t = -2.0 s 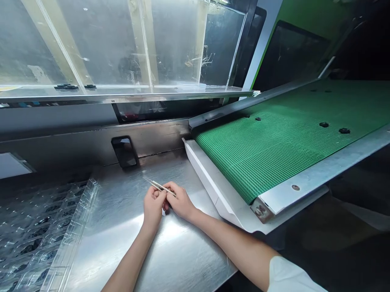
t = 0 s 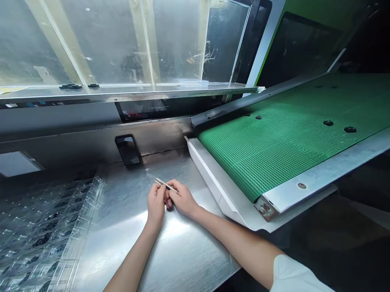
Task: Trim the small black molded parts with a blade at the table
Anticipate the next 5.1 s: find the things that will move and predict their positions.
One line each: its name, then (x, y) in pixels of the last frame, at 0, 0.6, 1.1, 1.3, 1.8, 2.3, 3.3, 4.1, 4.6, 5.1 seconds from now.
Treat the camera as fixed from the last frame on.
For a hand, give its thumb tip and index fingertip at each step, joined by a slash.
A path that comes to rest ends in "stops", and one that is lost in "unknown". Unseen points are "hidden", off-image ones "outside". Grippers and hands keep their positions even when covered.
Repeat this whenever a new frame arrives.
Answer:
slim metal trimming blade: (163, 184) (164, 183) (163, 183) (163, 184) (162, 185) (168, 172) (247, 116) (237, 115) (197, 122) (158, 166)
left hand: (167, 183)/(163, 192) (170, 186)/(165, 189) (170, 186)/(165, 189) (170, 186)/(165, 188) (168, 186)/(165, 189) (168, 190)/(168, 188) (174, 195)/(177, 192) (175, 195)/(178, 193) (169, 186)/(173, 187) (165, 185)/(169, 192)
right hand: (170, 193)/(165, 190) (170, 192)/(163, 190) (169, 191)/(163, 189) (169, 192)/(163, 189) (169, 191)/(163, 189) (173, 184)/(168, 178) (249, 120)/(251, 118) (239, 119)/(240, 117) (203, 130)/(197, 127) (167, 171)/(163, 168)

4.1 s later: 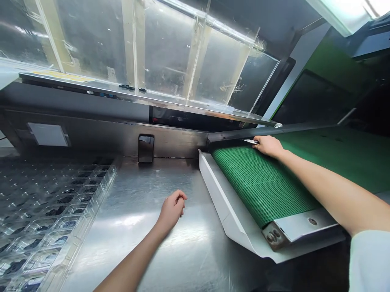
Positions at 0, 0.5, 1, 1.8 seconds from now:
slim metal trimming blade: (252, 142) (220, 139) (180, 169) (344, 177)
left hand: (182, 202)/(185, 201) (181, 191)/(183, 193) (176, 189)/(179, 197) (188, 195)/(184, 203)
right hand: (253, 146)/(254, 144) (223, 148)/(218, 143) (188, 176)/(184, 172) (345, 186)/(347, 185)

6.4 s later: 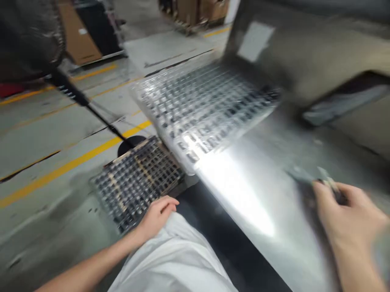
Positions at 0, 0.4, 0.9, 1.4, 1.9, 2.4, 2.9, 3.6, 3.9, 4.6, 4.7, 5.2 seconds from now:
slim metal trimming blade: (329, 183) outside outside outside outside outside outside outside outside (386, 200) stops
small black molded part: hidden hidden (387, 191) (375, 189) (371, 188) (370, 191) (376, 197) outside outside outside (388, 181) outside
small black molded part: hidden hidden (337, 190) (345, 192) (346, 190) (347, 191) (350, 196) hidden hidden hidden hidden hidden
left hand: (172, 204)/(177, 204) (348, 182)/(340, 188) (384, 179)/(362, 189) outside/(368, 191) outside/(372, 191) outside/(376, 190) outside/(377, 194) outside outside outside/(389, 175) outside/(389, 176) outside
right hand: (318, 176)/(323, 183) outside outside/(381, 197) (384, 197)/(371, 200) outside/(383, 197) (381, 196)/(360, 195) outside/(366, 195) outside outside/(383, 195) outside/(363, 202) outside/(363, 201) outside/(366, 202)

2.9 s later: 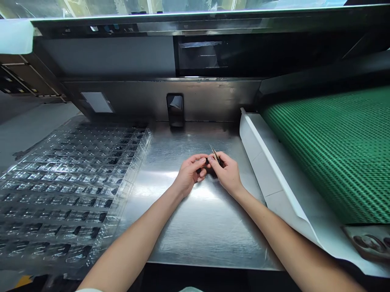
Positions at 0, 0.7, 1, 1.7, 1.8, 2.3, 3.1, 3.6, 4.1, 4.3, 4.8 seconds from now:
slim metal trimming blade: (217, 157) (222, 151) (214, 154) (212, 159) (212, 160) (212, 159) (213, 158) (215, 159) (214, 162) (216, 162) (202, 174)
small black molded part: (207, 161) (211, 161) (204, 155) (201, 152) (200, 152) (201, 153) (200, 153) (200, 153) (205, 158) (194, 159) (196, 158)
left hand: (209, 160)/(208, 158) (212, 163)/(212, 156) (205, 157)/(206, 151) (201, 154)/(201, 147) (201, 154)/(202, 147) (202, 154)/(202, 148) (201, 154)/(203, 148) (201, 154)/(203, 148) (208, 159)/(207, 159) (197, 153)/(197, 157) (198, 154)/(196, 158)
right hand: (209, 158)/(208, 161) (216, 153)/(216, 157) (217, 154)/(209, 157) (209, 157)/(211, 165) (209, 157)/(210, 164) (210, 156)/(211, 164) (210, 156)/(211, 165) (212, 156)/(213, 165) (208, 161)/(208, 165) (211, 161)/(208, 161) (200, 173)/(194, 170)

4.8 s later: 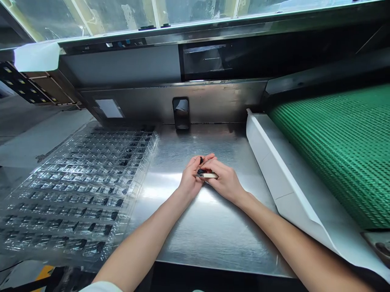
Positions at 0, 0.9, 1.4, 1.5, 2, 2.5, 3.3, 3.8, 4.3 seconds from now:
slim metal trimming blade: (208, 175) (221, 161) (223, 159) (223, 158) (228, 156) (223, 160) (218, 162) stops
small black molded part: (200, 172) (208, 163) (210, 165) (211, 165) (213, 164) (211, 158) (207, 155) stops
left hand: (203, 155)/(202, 160) (209, 154)/(207, 162) (212, 162)/(215, 159) (213, 162)/(216, 158) (215, 163)/(215, 161) (214, 161)/(212, 156) (209, 157)/(206, 151) stops
right hand: (206, 174)/(200, 171) (212, 160)/(216, 171) (214, 158)/(215, 166) (214, 158)/(216, 165) (215, 156)/(219, 166) (215, 158)/(215, 164) (214, 159)/(216, 169) (214, 159)/(219, 170) (215, 158)/(220, 170)

